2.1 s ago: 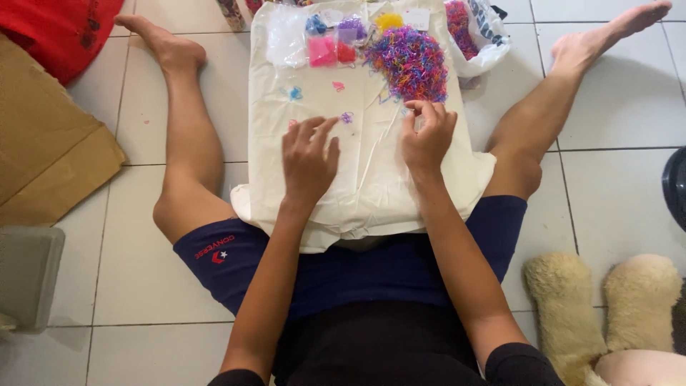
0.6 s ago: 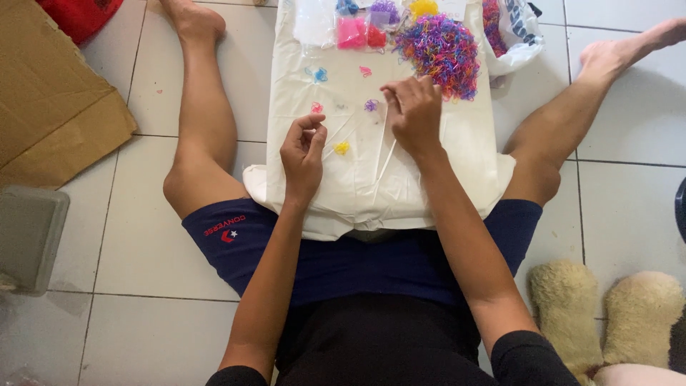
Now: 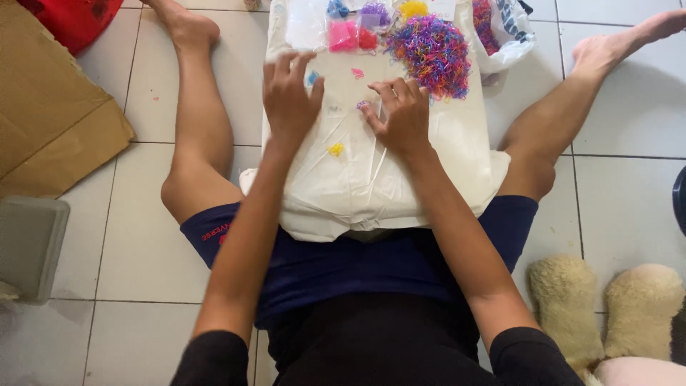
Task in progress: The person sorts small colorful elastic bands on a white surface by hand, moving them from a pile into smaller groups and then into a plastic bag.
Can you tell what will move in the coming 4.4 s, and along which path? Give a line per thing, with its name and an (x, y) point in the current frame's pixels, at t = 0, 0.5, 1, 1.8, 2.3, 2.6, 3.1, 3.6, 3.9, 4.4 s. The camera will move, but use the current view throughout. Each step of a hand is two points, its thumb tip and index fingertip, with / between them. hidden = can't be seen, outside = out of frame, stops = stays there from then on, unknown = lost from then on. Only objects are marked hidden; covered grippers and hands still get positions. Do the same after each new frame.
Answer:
small clear plastic bag: hidden hidden (290, 60) (367, 161) (366, 158) (350, 175) (364, 173) (369, 171) (370, 169) (370, 164)
left hand: (317, 82)/(313, 58) (303, 41)/(296, 36) (300, 47)/(298, 48) (359, 168)/(352, 150) (348, 169)/(339, 144) (369, 181)/(347, 134) (365, 175)/(360, 156) (364, 171)/(357, 158) (363, 171)/(355, 159) (360, 164)/(349, 148)
right hand: (365, 107)/(373, 87) (373, 105)/(379, 92) (379, 102)/(380, 91) (376, 147)/(380, 143) (387, 148)/(395, 137) (367, 178)/(373, 161) (369, 171)/(382, 156) (376, 163)/(387, 158) (376, 161)/(385, 158) (386, 152)/(389, 152)

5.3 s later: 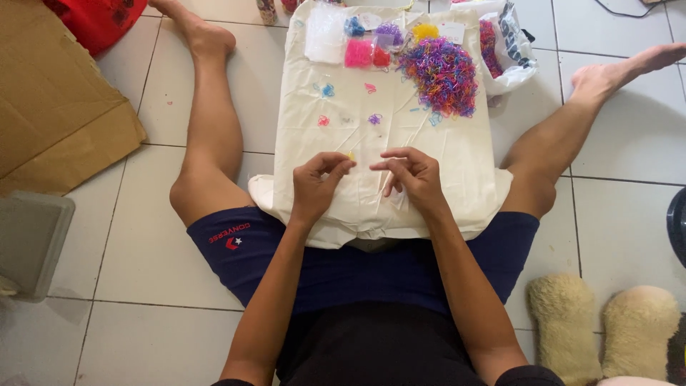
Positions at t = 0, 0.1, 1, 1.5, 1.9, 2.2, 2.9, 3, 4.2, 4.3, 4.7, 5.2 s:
small clear plastic bag: (371, 178) (373, 181) (369, 181) (361, 177) (307, 166) (304, 165) (310, 170) (312, 171) (331, 172) (331, 170) (319, 172) (334, 173)
bunch of yellow elastic bands: (350, 158) (350, 158) (350, 158) (350, 158) (350, 158) (348, 160) (341, 163) (343, 163) hidden hidden (310, 177) (318, 180)
left hand: (351, 163)/(350, 159) (353, 166)/(354, 163) (339, 156)/(353, 150) (359, 176)/(354, 152) (323, 157)/(300, 137) (319, 157)/(297, 137) (335, 161)/(306, 137) (335, 161)/(306, 136) (353, 175)/(334, 143) (352, 176)/(333, 143) (338, 167)/(307, 136) (350, 175)/(327, 140)
right hand: (388, 164)/(381, 156) (382, 179)/(372, 166) (392, 174)/(374, 153) (384, 181)/(375, 161) (339, 173)/(347, 148) (338, 167)/(340, 160) (345, 164)/(349, 164) (347, 164)/(352, 163) (341, 159)/(335, 161) (340, 158)/(334, 157) (347, 172)/(345, 156) (354, 141)/(359, 141)

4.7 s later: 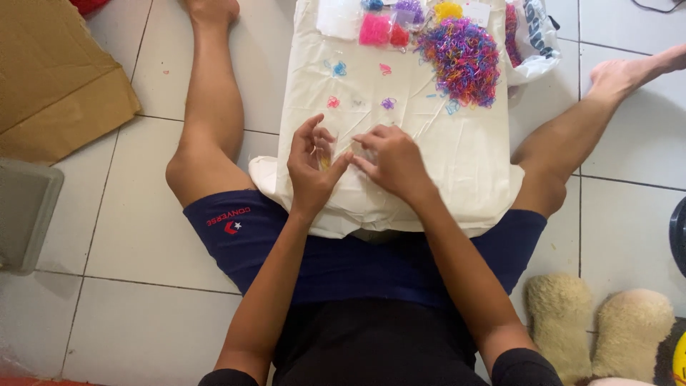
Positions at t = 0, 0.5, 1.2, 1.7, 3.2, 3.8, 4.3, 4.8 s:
small clear plastic bag: (330, 157) (346, 158) (367, 154) (403, 165) (437, 169) stops
bunch of yellow elastic bands: (325, 163) (332, 166) (356, 157) (393, 164) (439, 175) stops
small clear plastic bag: hidden hidden hidden hidden hidden (318, 11) (324, 50) (398, 185)
left hand: (351, 152)/(320, 116) (363, 161)/(341, 122) (355, 163)/(344, 127) (356, 154)/(352, 134) (326, 16)/(306, 26) (319, 3)/(306, 5) (337, 44)/(321, 31) (391, 172)/(371, 156)
right hand: (358, 157)/(357, 140) (371, 126)/(377, 125) (384, 142)/(383, 145) (426, 150)/(426, 154) (415, 154)/(416, 127) (416, 156)/(418, 129) (430, 152)/(434, 134) (408, 176)/(411, 176)

